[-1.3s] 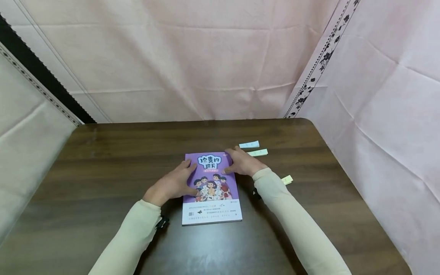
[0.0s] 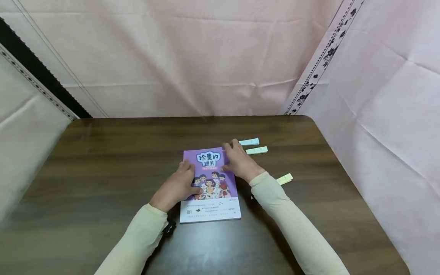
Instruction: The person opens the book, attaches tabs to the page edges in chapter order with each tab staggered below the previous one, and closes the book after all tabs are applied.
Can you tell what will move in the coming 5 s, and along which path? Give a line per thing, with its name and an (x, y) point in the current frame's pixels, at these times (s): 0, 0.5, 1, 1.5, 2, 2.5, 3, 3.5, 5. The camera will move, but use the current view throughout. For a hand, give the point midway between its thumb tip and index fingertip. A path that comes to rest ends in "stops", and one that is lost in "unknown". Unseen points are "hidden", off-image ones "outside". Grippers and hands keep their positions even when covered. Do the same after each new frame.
purple paperback book: (210, 185) (210, 183) (210, 183) (209, 185) (208, 184) (198, 182) (182, 186) (184, 188) (190, 185)
left hand: (196, 178) (197, 177) (200, 185) (209, 167) (202, 172) (177, 160) (141, 174) (174, 182) (193, 182)
right hand: (220, 156) (226, 157) (228, 172) (215, 171) (207, 186) (216, 185) (218, 182) (217, 182) (222, 161)

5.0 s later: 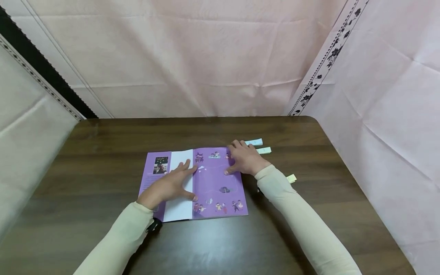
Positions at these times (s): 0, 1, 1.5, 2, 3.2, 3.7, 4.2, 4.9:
left hand: (196, 182) (203, 185) (222, 164) (222, 158) (150, 167) (165, 163) (189, 181) (193, 183)
right hand: (225, 161) (225, 150) (225, 160) (225, 160) (205, 187) (199, 190) (218, 170) (222, 160)

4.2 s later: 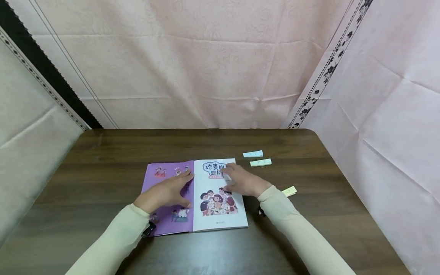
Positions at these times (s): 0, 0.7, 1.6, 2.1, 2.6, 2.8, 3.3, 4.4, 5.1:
left hand: (192, 190) (196, 192) (202, 182) (191, 168) (160, 181) (156, 187) (168, 185) (193, 191) (193, 190)
right hand: (220, 179) (224, 170) (217, 174) (199, 191) (194, 198) (193, 203) (194, 202) (219, 185) (227, 170)

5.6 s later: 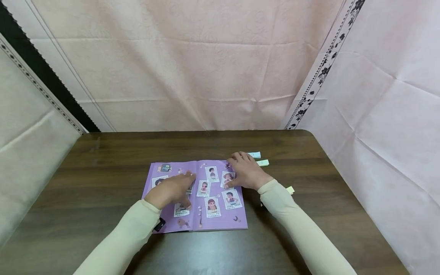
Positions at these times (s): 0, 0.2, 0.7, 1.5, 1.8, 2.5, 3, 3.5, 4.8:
left hand: (192, 192) (193, 194) (196, 199) (202, 176) (195, 184) (153, 184) (198, 192) stops
right hand: (224, 173) (224, 165) (231, 163) (212, 181) (209, 187) (220, 183) (222, 179) (223, 170) (223, 171)

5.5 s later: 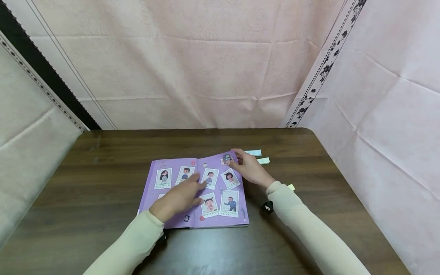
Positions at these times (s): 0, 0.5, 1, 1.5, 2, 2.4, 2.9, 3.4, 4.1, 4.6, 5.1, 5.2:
left hand: (203, 193) (213, 177) (202, 179) (169, 175) (155, 186) (176, 187) (190, 195) (191, 195) (191, 195) (194, 174) (164, 179) (158, 184)
right hand: (227, 157) (223, 171) (212, 187) (212, 196) (198, 202) (195, 203) (214, 182) (220, 171) (218, 161) (203, 181) (190, 202) (190, 204)

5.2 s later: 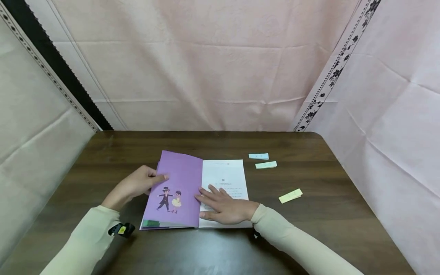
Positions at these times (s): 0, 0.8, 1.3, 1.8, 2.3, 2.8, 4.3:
blue sticky tab pad: (258, 156) (258, 156) (258, 156) (253, 157) (244, 164) (218, 199) (223, 200)
left hand: (166, 183) (199, 191) (205, 194) unknown
right hand: (196, 204) (203, 199) (242, 160) (251, 158) (242, 167) (217, 201) (244, 182)

